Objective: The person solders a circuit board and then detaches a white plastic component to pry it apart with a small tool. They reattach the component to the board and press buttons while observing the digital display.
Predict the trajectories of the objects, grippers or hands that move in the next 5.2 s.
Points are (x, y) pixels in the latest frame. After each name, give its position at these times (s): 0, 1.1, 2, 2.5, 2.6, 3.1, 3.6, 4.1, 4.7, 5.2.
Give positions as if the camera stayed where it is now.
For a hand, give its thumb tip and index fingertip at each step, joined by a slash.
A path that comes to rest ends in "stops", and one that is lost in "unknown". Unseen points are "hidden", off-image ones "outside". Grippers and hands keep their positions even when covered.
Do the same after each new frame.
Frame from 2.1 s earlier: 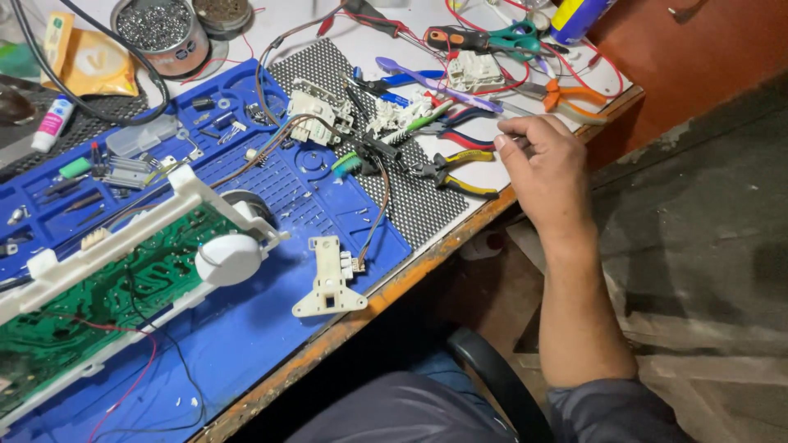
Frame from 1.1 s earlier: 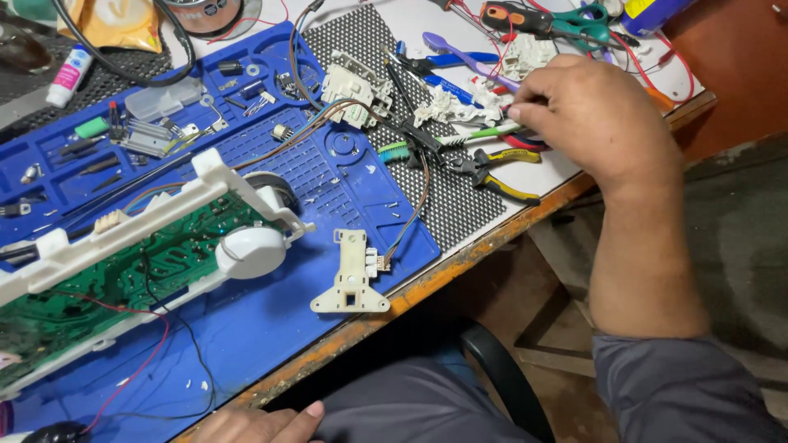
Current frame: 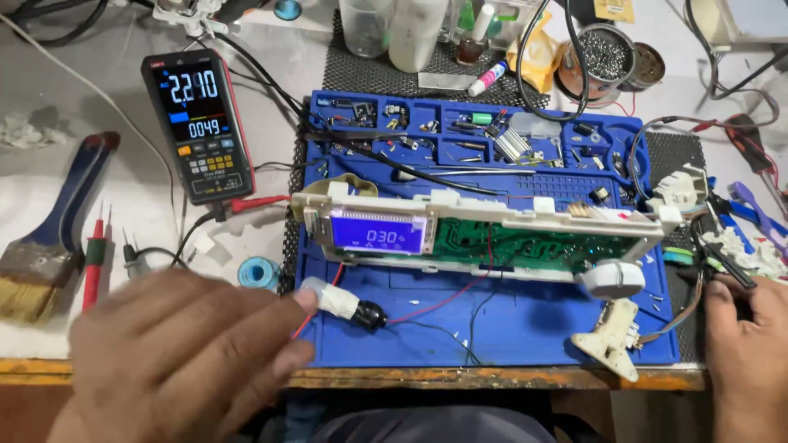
white plastic door-lock switch: (612, 337) (612, 337) (612, 337) (612, 337) (612, 337) (612, 337) (629, 331) (632, 331) (633, 332) (657, 338)
small metal tweezers: hidden hidden hidden (424, 419) outside outside (612, 434) (613, 439) (618, 431) outside
left hand: (315, 335)/(307, 295) (375, 123)/(376, 123) unknown

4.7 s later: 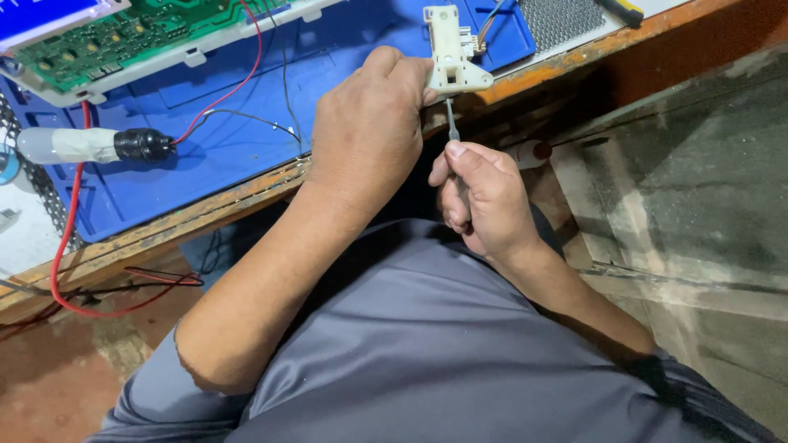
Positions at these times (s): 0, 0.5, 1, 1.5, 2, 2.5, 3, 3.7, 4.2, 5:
white plastic door-lock switch: (451, 53) (455, 31) (448, 29) (429, 21) (424, 19) (420, 17) (421, 25) (420, 23) (417, 30) (420, 33)
small metal tweezers: (456, 145) (509, 107) (479, 71) (487, 61) (458, 62) (430, 26) (430, 32) (426, 27) (424, 33) (432, 45)
left hand: (425, 91)/(424, 74) (425, 52)/(416, 43) (422, 50)/(411, 52) (397, 40)/(395, 39) (391, 36)/(392, 38) (385, 32)/(389, 42) (388, 34)/(390, 41) (389, 36)/(392, 45) (385, 35)/(386, 37) (395, 40)/(391, 39)
right hand: (457, 146)/(441, 180) (498, 138)/(496, 96) (480, 82)/(484, 50) (487, 73)/(490, 42) (452, 65)/(457, 39) (452, 55)/(452, 38) (455, 55)/(452, 44) (453, 52)/(447, 43) (454, 56)/(448, 54) (446, 71)/(448, 55)

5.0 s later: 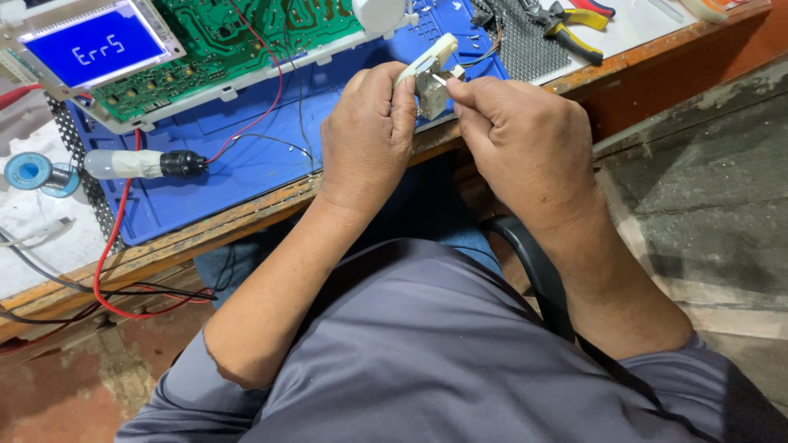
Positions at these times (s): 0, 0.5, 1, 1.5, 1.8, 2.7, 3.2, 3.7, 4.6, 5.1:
white plastic door-lock switch: (430, 73) (431, 73) (431, 74) (431, 71) (442, 76) (446, 82) (449, 81) (451, 86) (461, 93) (446, 94)
small metal tweezers: (442, 81) (443, 82) (442, 80) (442, 81) (459, 104) (463, 112) (460, 106) (461, 111) (471, 121) (472, 125)
left hand: (411, 78)/(407, 77) (412, 80)/(408, 78) (413, 80)/(407, 78) (415, 81)/(408, 81) (424, 93)/(416, 84) (431, 103)/(419, 90) (435, 112)/(422, 97) (434, 111)/(422, 101) (443, 119)/(430, 110) (428, 120)/(419, 118)
right hand: (454, 102)/(455, 89) (454, 101)/(457, 90) (456, 103)/(456, 87) (455, 106)/(454, 86) (467, 112)/(458, 97) (470, 123)/(461, 111) (464, 117)/(459, 104) (466, 125)/(461, 117) (474, 124)/(469, 122) (472, 144)/(461, 140)

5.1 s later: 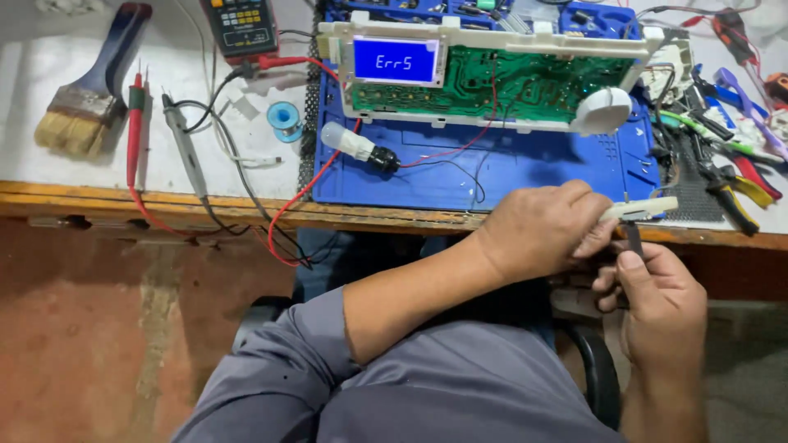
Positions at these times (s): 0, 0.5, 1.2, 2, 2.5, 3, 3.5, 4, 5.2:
white plastic door-lock switch: (640, 209) (643, 203) (627, 207) (627, 206) (628, 205) (627, 206) (628, 204) (625, 210) (599, 202)
small metal tweezers: (634, 239) (629, 236) (619, 229) (625, 233) (626, 233) (622, 233) (623, 233) (623, 239) (760, 163)
left hand: (612, 222)/(598, 215) (605, 227)/(601, 206) (603, 220)/(584, 218) (604, 223)/(588, 217) (605, 222)/(588, 217) (603, 223)/(587, 219) (603, 221)/(588, 218) (605, 227)/(595, 214) (624, 202)/(620, 187)
right hand: (626, 255)/(614, 246) (624, 245)/(620, 237) (624, 235)/(603, 237) (630, 242)/(612, 257) (631, 247)/(606, 249) (624, 245)/(610, 264) (627, 245)/(611, 264) (627, 249)/(605, 264) (753, 179)/(773, 165)

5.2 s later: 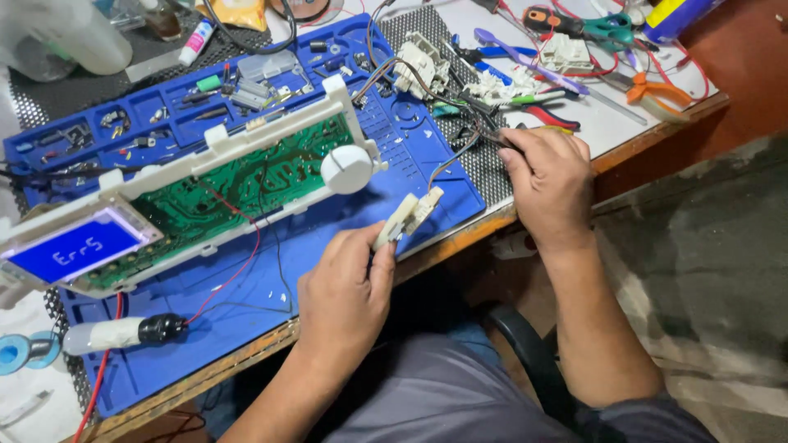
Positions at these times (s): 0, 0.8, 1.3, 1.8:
left hand: (390, 245)/(383, 230) (342, 263)/(329, 231) (189, 194)/(174, 147) (197, 190)/(178, 149)
right hand: (498, 153)/(503, 136) (509, 70)/(512, 50) (232, 144)/(234, 137) (258, 137)/(284, 135)

